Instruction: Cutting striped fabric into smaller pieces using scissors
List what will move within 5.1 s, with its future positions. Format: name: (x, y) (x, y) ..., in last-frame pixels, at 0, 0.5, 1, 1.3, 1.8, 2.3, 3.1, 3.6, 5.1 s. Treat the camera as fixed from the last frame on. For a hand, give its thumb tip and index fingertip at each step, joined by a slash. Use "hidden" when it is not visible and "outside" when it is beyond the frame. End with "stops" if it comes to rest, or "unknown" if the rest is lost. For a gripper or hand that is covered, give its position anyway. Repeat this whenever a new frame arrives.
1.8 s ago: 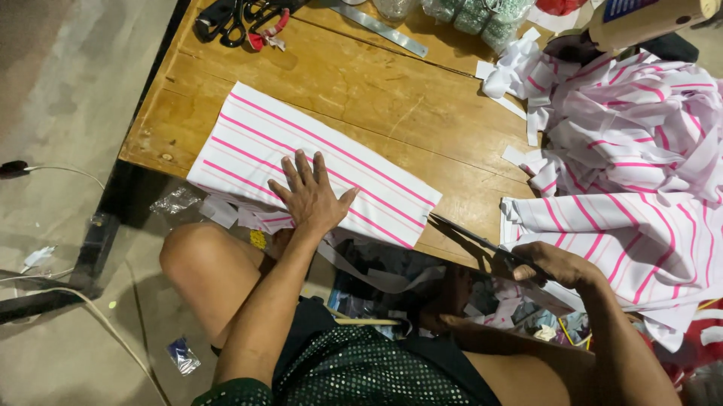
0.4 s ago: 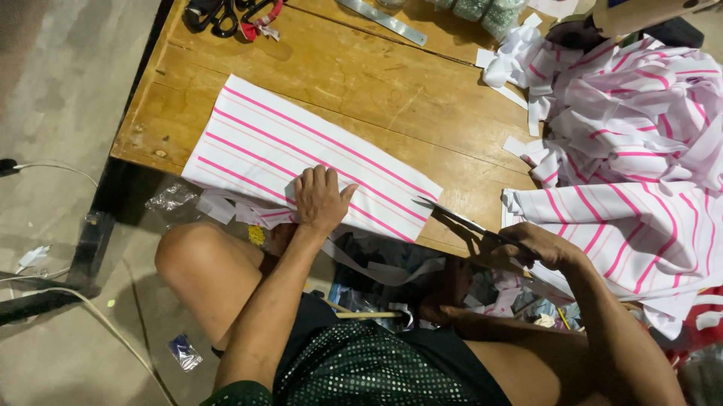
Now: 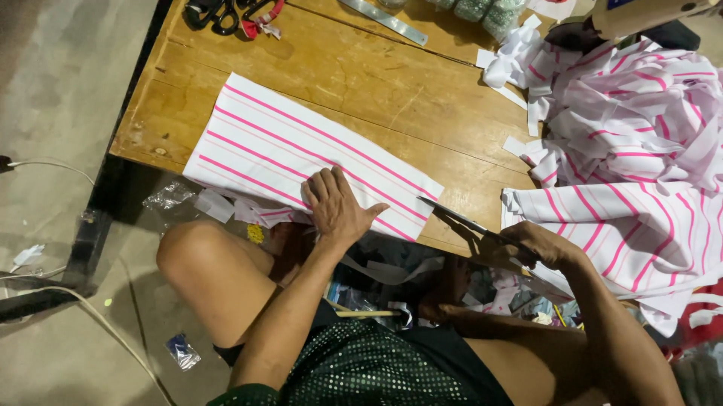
large black-handled scissors: (480, 230) (469, 223) (458, 219) (464, 221) (451, 215) (450, 213) (438, 208) (429, 204) (409, 191)
left hand: (388, 208)/(335, 167) (388, 207)/(334, 167) (385, 208)/(335, 169) (386, 208)/(335, 169) (386, 208)/(335, 169) (385, 208)/(335, 169) (385, 210)/(335, 170) (385, 208)/(335, 169) (386, 212)/(349, 174)
right hand: (497, 249)/(507, 256) (486, 244)/(496, 247) (472, 246)/(484, 246) (479, 242)/(492, 249) (460, 243)/(473, 242) (464, 235)/(474, 241) (455, 229)/(463, 237) (441, 224)/(448, 231) (423, 211)/(433, 218)

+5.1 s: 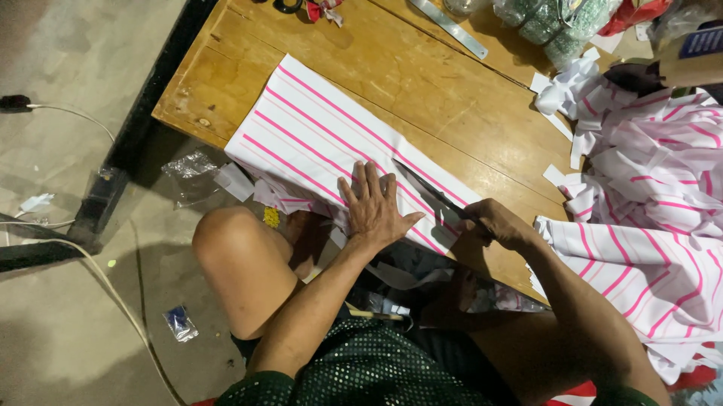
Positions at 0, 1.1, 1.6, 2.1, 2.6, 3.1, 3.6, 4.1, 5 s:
large black-handled scissors: (445, 201) (437, 191) (435, 187) (426, 183) (421, 179) (417, 177) (419, 177) (408, 170) (397, 162)
left hand: (421, 219)/(390, 175) (421, 219)/(391, 177) (417, 219)/(391, 177) (415, 223)/(391, 176) (421, 211)/(389, 177) (360, 163)/(308, 117) stops
right hand: (457, 223)/(465, 232) (452, 216)/(466, 224) (442, 211)/(458, 218) (434, 209)/(447, 214) (435, 199)/(447, 205) (433, 202)/(438, 208) (427, 205)/(446, 211) (413, 193)/(431, 202) (400, 187)/(421, 194)

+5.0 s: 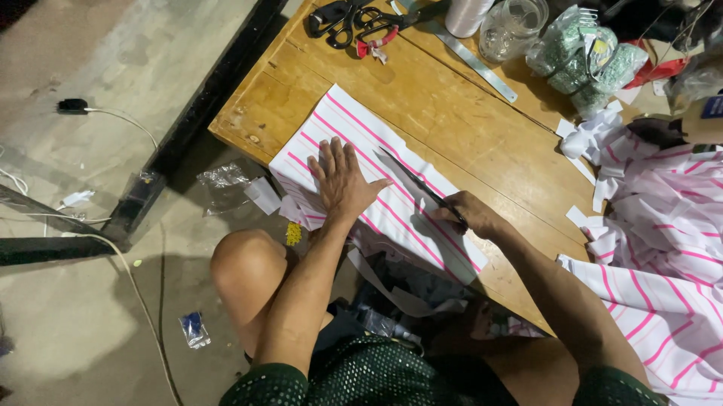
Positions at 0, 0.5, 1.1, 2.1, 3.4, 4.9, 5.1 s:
large black-handled scissors: (427, 191) (417, 180) (407, 173) (396, 164) (387, 153) (367, 134) (365, 133)
left hand: (390, 186)/(348, 146) (389, 185)/(350, 145) (388, 186)/(350, 145) (376, 174)/(347, 146) (360, 155)/(326, 124) stops
right hand: (429, 215)/(448, 223) (420, 204)/(438, 214) (410, 198)/(427, 205) (402, 186)/(418, 195) (394, 178)/(407, 185) (372, 153)/(386, 162) (371, 154)/(385, 163)

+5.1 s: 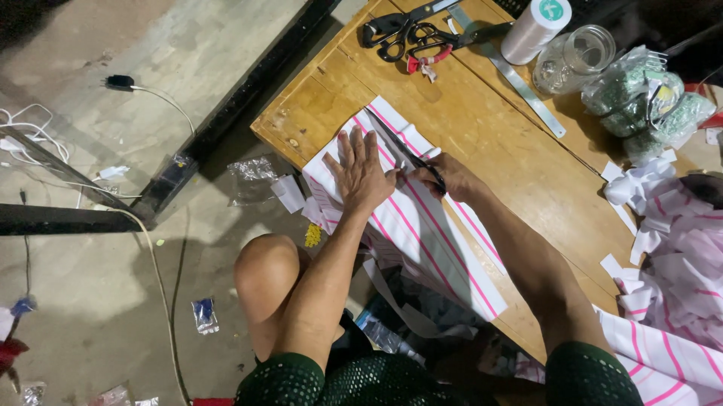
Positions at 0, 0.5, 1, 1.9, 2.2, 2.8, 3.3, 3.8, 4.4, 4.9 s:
large black-handled scissors: (408, 152) (404, 147) (425, 147) (542, 234) (545, 239) (560, 247) stops
folded white fabric with pink stripes: (398, 212) (398, 212) (398, 212) (409, 217) (408, 212) (415, 210) (413, 206) (414, 206) (422, 197) (419, 195)
narrow white fabric strip with pink stripe: hidden hidden (437, 171) (437, 171) (437, 171) (465, 187) (482, 202) (484, 252) (675, 195) (675, 195)
left hand: (397, 175)/(369, 134) (391, 179)/(370, 135) (395, 175)/(370, 137) (432, 245)/(406, 182) (431, 231)/(413, 174) (439, 226)/(420, 172) (438, 223)/(418, 169) (442, 228)/(422, 171) (446, 206)/(426, 151) (401, 184)/(365, 145)
right hand: (410, 174)/(423, 184) (405, 167)/(416, 176) (423, 178)/(431, 188) (537, 273)/(545, 265) (535, 271)/(539, 271) (514, 273)/(515, 272) (508, 242)/(506, 212) (510, 264)/(501, 252) (458, 293)/(470, 262) (472, 278)/(483, 245)

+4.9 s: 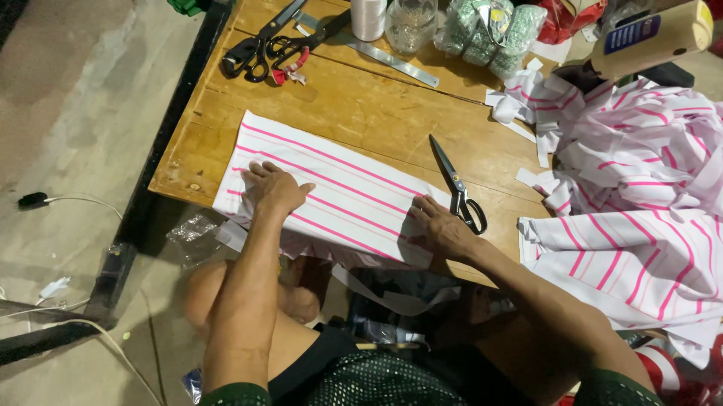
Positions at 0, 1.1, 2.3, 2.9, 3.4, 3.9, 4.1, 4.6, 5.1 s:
large black-handled scissors: (458, 185) (461, 189) (473, 199) (513, 259) (503, 245) (492, 238) (495, 240) (493, 243) (485, 238)
left hand: (311, 186)/(265, 166) (356, 205)/(333, 184) (385, 215)/(342, 182) stops
right hand: (415, 243)/(412, 209) (437, 233)/(429, 218) (483, 228)/(480, 224) (523, 287)/(529, 283) (517, 271)/(526, 270) (504, 261)/(515, 261) (507, 258)/(522, 263) (502, 265)/(521, 267) (492, 260)/(510, 263)

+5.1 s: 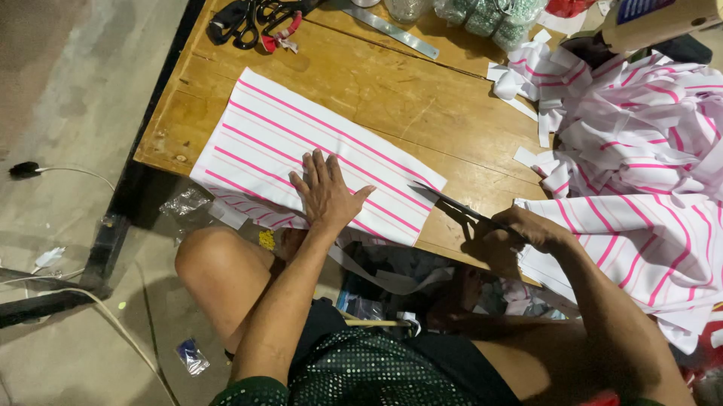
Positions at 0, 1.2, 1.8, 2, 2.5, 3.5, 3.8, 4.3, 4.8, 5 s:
large black-handled scissors: (473, 214) (460, 208) (449, 200) (442, 198) (439, 195) (425, 187) (414, 182) (410, 179) (401, 171) (398, 172)
right hand: (483, 239)/(501, 243) (466, 235)/(486, 237) (458, 223)/(473, 227) (452, 221)/(466, 223) (451, 216)/(462, 221) (438, 205)/(449, 213) (420, 204)/(437, 208) (420, 201)/(437, 206) (410, 192)/(428, 197) (406, 195)/(425, 199)

